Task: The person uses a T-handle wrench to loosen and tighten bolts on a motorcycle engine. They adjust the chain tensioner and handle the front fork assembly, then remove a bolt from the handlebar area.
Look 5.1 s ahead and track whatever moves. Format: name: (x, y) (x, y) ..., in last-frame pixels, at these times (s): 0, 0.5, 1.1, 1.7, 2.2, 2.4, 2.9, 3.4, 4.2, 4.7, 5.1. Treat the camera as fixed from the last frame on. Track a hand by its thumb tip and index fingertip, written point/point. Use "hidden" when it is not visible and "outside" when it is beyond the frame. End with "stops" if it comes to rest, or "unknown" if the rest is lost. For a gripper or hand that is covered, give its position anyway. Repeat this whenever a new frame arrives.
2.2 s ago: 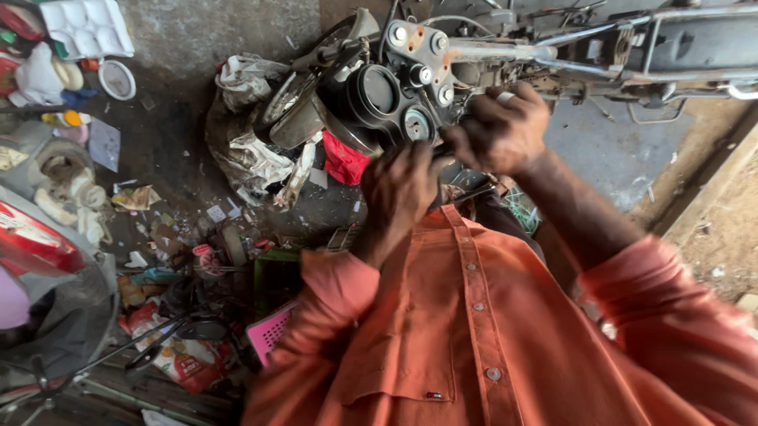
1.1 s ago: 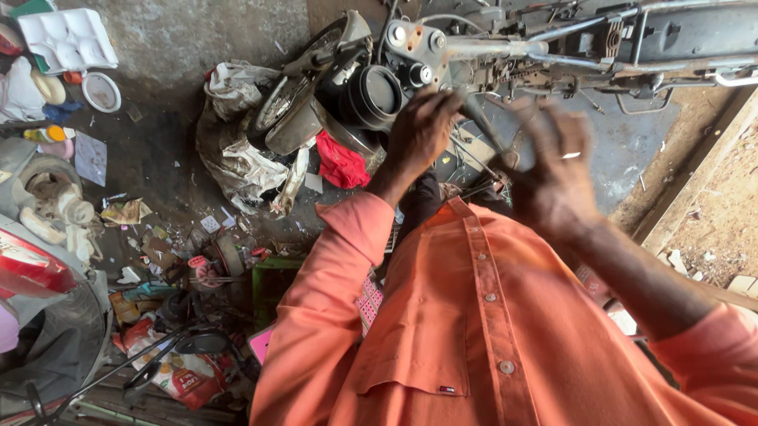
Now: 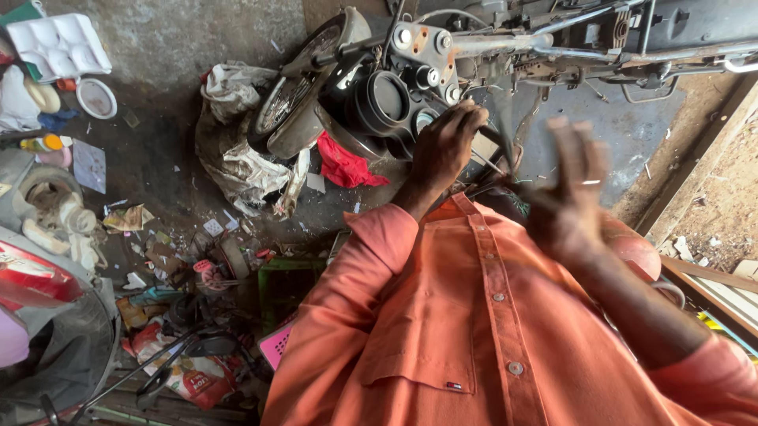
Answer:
metal T-handle wrench: (497, 123) (505, 133) (501, 133) (509, 164) (494, 175) (487, 180) hidden hidden (553, 126) (544, 107) (544, 116)
left hand: (473, 123)/(484, 109) (466, 122)/(481, 107) (476, 126)/(486, 115) (475, 143)/(487, 133) (476, 174)/(493, 157) (458, 156)/(465, 146) (465, 151)/(476, 143) (469, 161)/(479, 151) (511, 123)/(517, 115) (518, 111)/(521, 103) (519, 114)/(521, 108)
right hand: (530, 172)/(497, 175) (564, 156)/(556, 124) (511, 197)/(527, 161) (488, 233)/(497, 196) (486, 222)/(515, 167) (493, 258)/(508, 205) (468, 225)/(471, 185) (470, 231)/(476, 181) (569, 121)/(604, 68) (545, 287)/(528, 246) (655, 123)/(667, 100)

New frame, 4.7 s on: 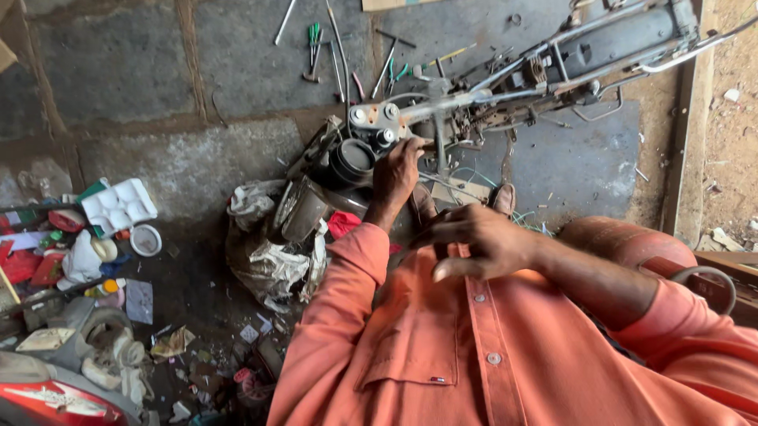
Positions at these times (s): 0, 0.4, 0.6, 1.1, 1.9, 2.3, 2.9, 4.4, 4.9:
metal T-handle wrench: (437, 142) (439, 148) (435, 155) (412, 140) (323, 222) (385, 238) (433, 146) (423, 152) (424, 141)
left hand: (421, 152)/(419, 145) (421, 154)/(419, 149) (418, 156)/(417, 148) (405, 148)/(404, 140) (345, 194)/(344, 190) (389, 214)/(393, 204) (431, 163)/(437, 144) (435, 161)/(406, 121) (420, 148)/(407, 138)
right hand: (435, 279)/(420, 251) (483, 132)/(491, 112) (438, 137)/(453, 105) (453, 273)/(429, 235) (445, 185)/(440, 177) (456, 187)/(431, 186) (446, 165)/(458, 157) (443, 135)/(441, 129) (450, 115)/(442, 125)

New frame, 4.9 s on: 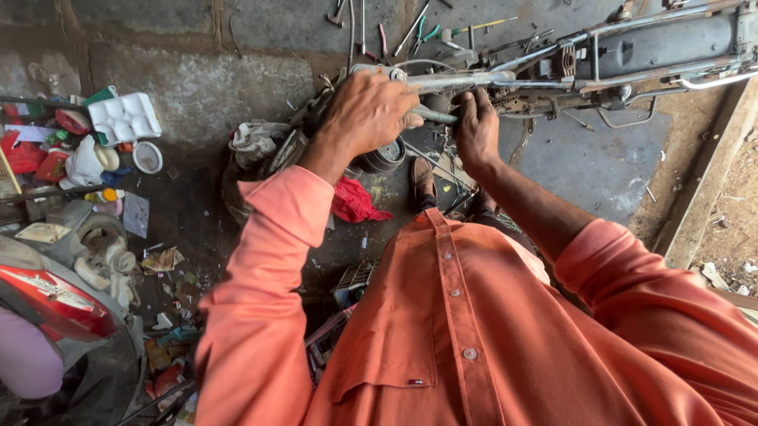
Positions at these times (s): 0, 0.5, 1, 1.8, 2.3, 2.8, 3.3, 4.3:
metal T-handle wrench: (431, 115) (427, 130) (430, 135) (424, 132) (414, 140) (412, 90) (442, 146) (435, 129)
left hand: (422, 121)/(413, 107) (422, 134)/(400, 125) (409, 131)/(403, 127) (426, 144)/(425, 153) (406, 143)/(392, 120) (419, 138)/(419, 119) (425, 148)/(423, 125) (421, 131)/(428, 121)
right hand: (466, 96)/(455, 104) (466, 84)/(453, 101) (468, 86)/(453, 113) (383, 71)/(402, 66) (350, 75)/(353, 47) (378, 107)/(427, 57) (366, 142)/(403, 85) (421, 122)/(448, 106)

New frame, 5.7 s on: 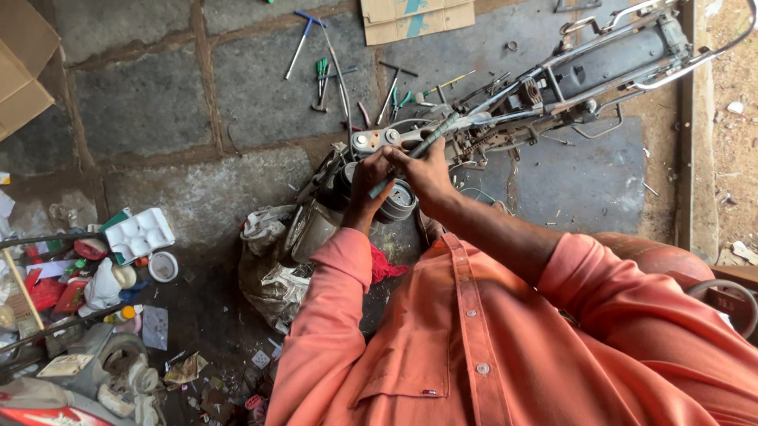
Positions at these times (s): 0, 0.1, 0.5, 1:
metal T-handle wrench: (412, 156) (408, 154) (377, 147) (388, 173)
right hand: (390, 151)/(411, 140) (391, 157)/(405, 141) (410, 169)/(386, 157) (416, 170)/(391, 144)

